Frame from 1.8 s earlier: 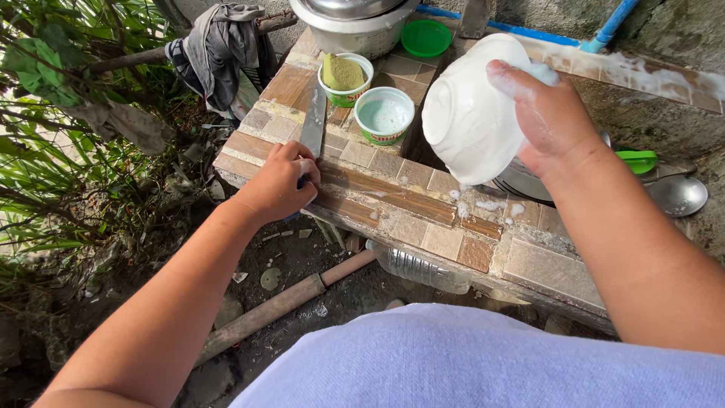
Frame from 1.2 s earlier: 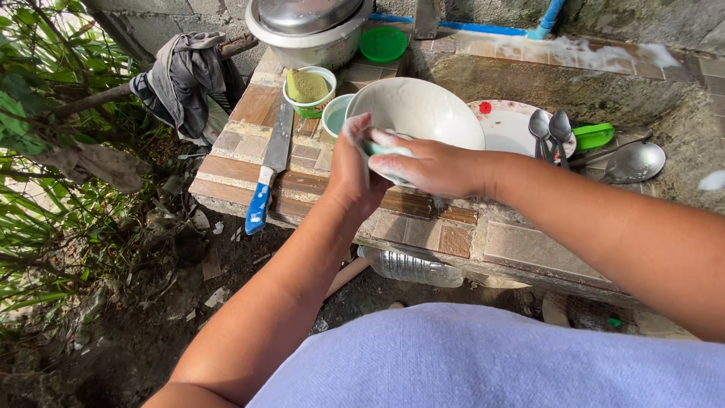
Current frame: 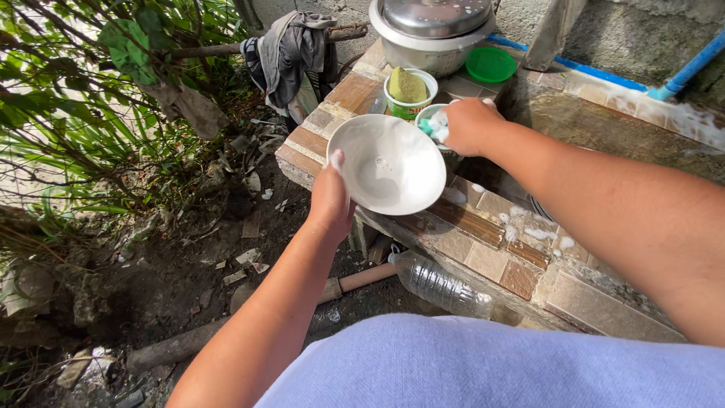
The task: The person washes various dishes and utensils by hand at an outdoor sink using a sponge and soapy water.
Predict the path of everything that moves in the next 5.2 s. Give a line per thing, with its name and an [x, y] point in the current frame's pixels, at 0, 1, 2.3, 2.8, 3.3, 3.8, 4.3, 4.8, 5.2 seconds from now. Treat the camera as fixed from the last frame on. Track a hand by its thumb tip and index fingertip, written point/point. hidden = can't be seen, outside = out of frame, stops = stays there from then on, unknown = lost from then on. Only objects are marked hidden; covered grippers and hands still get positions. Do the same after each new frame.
white bowl: [386, 164] [428, 199] stops
teal sponge: [432, 126] [673, 214] outside [710, 180] outside outside [708, 181] [605, 197] [607, 228]
metal spoon: [539, 209] [539, 209] [720, 202] outside outside outside outside [549, 211] [714, 310]
left hand: [337, 151]/[354, 148] [581, 223]/[583, 219] outside/[694, 264] [703, 234]/[675, 274] [701, 255]/[668, 265] [717, 259]/[685, 261] [697, 249]/[648, 272] [395, 199]/[382, 193] [430, 189]/[398, 164]
right hand: [447, 139]/[440, 124] [680, 215]/[670, 212] outside [717, 152]/[694, 164] outside outside [724, 150]/[724, 168] [609, 176]/[602, 184] [594, 212]/[600, 222]

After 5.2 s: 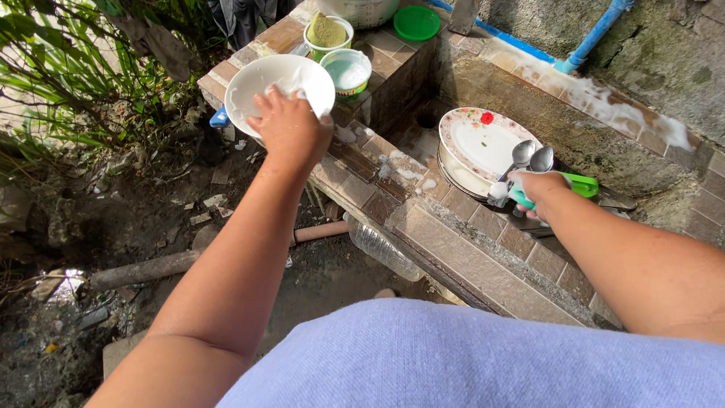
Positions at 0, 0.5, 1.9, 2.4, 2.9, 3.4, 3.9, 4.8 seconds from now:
teal sponge: [520, 193] [523, 189] [533, 90] [495, 111] [539, 80] [505, 94] [504, 113] [500, 191]
metal spoon: [539, 164] [556, 149] [514, 126] [516, 89] [515, 114] [489, 127] [398, 102] [290, 117]
left hand: [325, 115]/[299, 88] [439, 160]/[428, 141] [494, 157]/[495, 175] [482, 119]/[487, 147] [492, 124]/[470, 163] [484, 135]/[450, 170] [376, 125]/[375, 132] [383, 131]/[373, 116]
right hand: [510, 176]/[516, 187] [519, 182]/[519, 186] [568, 46]/[541, 62] [514, 87]/[498, 91] [533, 49]/[534, 71] [512, 53]/[519, 78] [490, 98]/[502, 108] [489, 180]/[490, 183]

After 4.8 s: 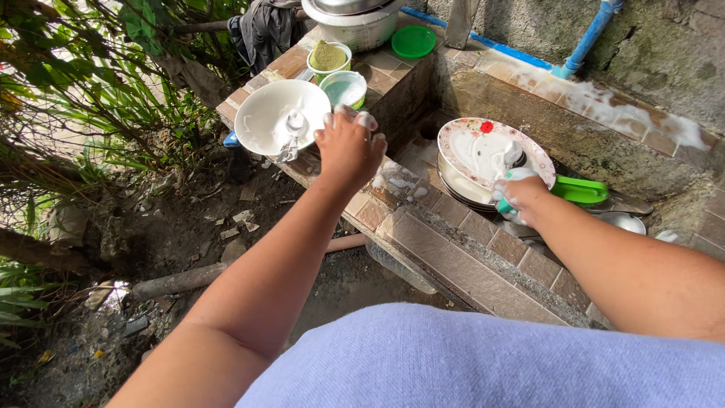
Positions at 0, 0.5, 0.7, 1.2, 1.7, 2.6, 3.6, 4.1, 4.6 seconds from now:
teal sponge: [507, 195] [444, 161] [428, 143] [349, 70] [360, 83] [560, 84] [586, 62] stops
bunch of metal spoons: [512, 164] [417, 119] [379, 115] [340, 114] [333, 120] [512, 118] [553, 93] [550, 82] [554, 87]
small green tub of soapy water: [343, 91] [343, 91] [343, 91] [343, 91] [343, 83] [541, 94] [576, 75] [573, 65] [576, 72]
left hand: [379, 141]/[370, 128] [433, 135]/[444, 141] [396, 143]/[408, 140] [365, 144]/[377, 142] [364, 151]/[371, 155] [522, 79]/[504, 118] [553, 73]/[533, 105] [552, 66]/[534, 95] [559, 67]/[538, 103]
right hand: [496, 184]/[497, 187] [428, 148]/[427, 144] [423, 109]/[421, 129] [351, 67]/[363, 45] [362, 91]/[372, 59] [565, 96]/[585, 70] outside outside outside

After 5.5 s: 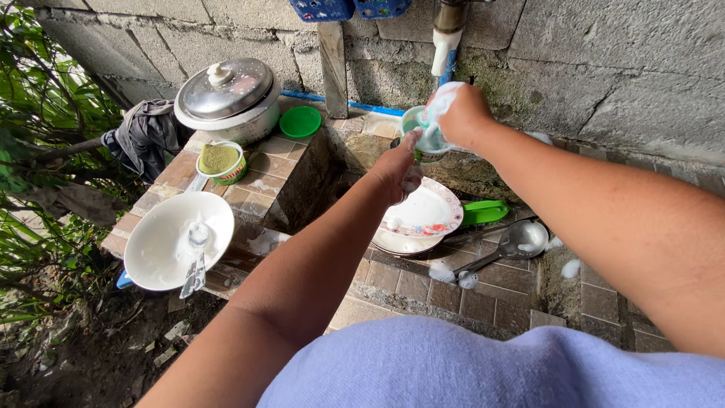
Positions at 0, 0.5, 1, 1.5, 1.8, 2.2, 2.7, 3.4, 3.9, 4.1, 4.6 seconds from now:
teal sponge: [436, 113] [445, 114] [434, 141] [441, 134] [450, 128] [407, 137] [265, 150] [330, 126] [381, 135] [436, 93] [433, 132]
bunch of metal spoons: [406, 164] [416, 183] [416, 183] [409, 183] [387, 164] [321, 175] [237, 201] [322, 167] [388, 173] [396, 159] [403, 148]
small green tub of soapy water: [425, 134] [431, 143] [431, 147] [430, 147] [429, 145] [389, 158] [244, 169] [255, 184] stops
left hand: [418, 132]/[420, 155] [419, 139]/[418, 163] [421, 141]/[424, 161] [419, 141]/[416, 165] [398, 155]/[399, 169] [332, 190]/[342, 193] [256, 213]/[253, 209] [339, 183]/[340, 192] [393, 178]/[400, 187] [388, 174]/[401, 184] [402, 163]/[407, 171]
right hand: [436, 121]/[428, 113] [444, 124]/[437, 114] [433, 143]/[430, 126] [443, 146]/[452, 130] [449, 143]/[457, 134] [409, 153]/[412, 136] [268, 160]/[277, 137] [325, 145]/[333, 143] [362, 139]/[378, 136] [414, 92]/[414, 94] [430, 120]/[426, 127]

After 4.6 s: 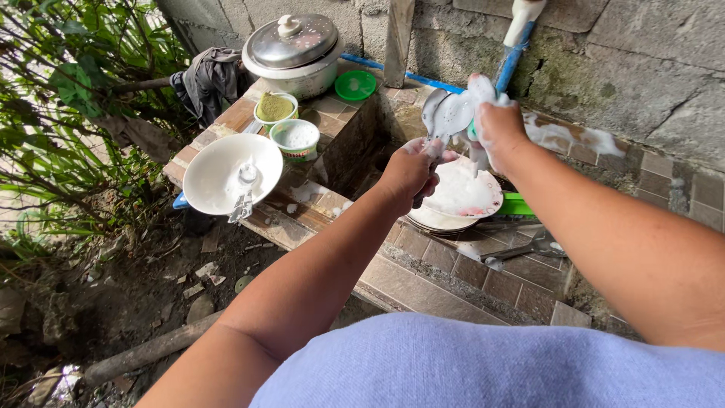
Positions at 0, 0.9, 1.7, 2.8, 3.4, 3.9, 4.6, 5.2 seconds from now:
teal sponge: [477, 116] [524, 18] [467, 90] [450, 119] [447, 114] [441, 123] [355, 102] [311, 114]
bunch of metal spoons: [443, 127] [455, 125] [449, 137] [419, 126] [408, 124] [398, 125] [313, 121] [248, 157]
left hand: [439, 142]/[443, 151] [450, 134]/[457, 136] [454, 154]/[451, 163] [426, 137]/[428, 166] [418, 145]/[420, 158] [409, 136]/[410, 152] [338, 153]/[344, 159] [244, 176]/[243, 173]
right hand: [476, 103]/[471, 109] [509, 30]/outside [458, 106]/[470, 84] [434, 109]/[430, 107] [425, 123]/[424, 109] [415, 132]/[427, 121] [338, 118]/[331, 113] [308, 117]/[310, 116]

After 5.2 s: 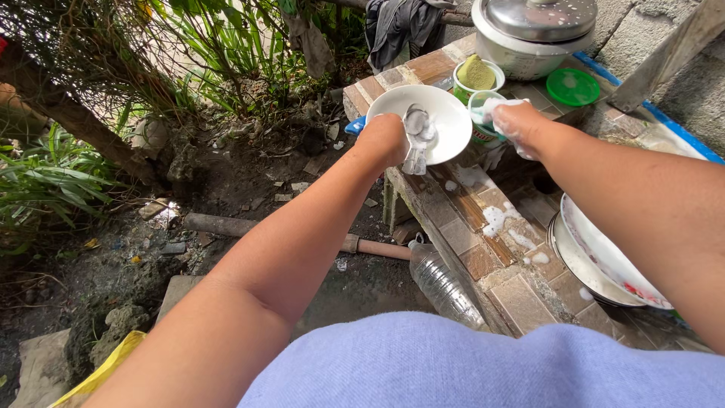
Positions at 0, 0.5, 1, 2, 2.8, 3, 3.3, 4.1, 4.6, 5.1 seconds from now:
teal sponge: [487, 114] [499, 117] [557, 102] outside [688, 268] [635, 232] [705, 271] outside outside outside
bunch of metal spoons: [415, 130] [416, 138] [395, 163] stops
white plate with red floral rim: [617, 255] [617, 255] [617, 255] [618, 253] [672, 284] [689, 294] [692, 299] [680, 229] [694, 216] [662, 230]
left hand: [396, 145]/[394, 140] [441, 138]/[431, 122] [542, 157]/[540, 149] [600, 248]/[593, 246] [599, 242]/[605, 235] [610, 245]/[613, 248] [620, 243]/[629, 241] [669, 246]/[651, 249] outside/[706, 262] [705, 260]/[675, 271]
right hand: [483, 116]/[483, 115] [508, 129]/[514, 110] [545, 111]/[558, 108] outside [670, 283]/[679, 252] [623, 258]/[646, 225] [691, 277]/[706, 247] outside outside outside

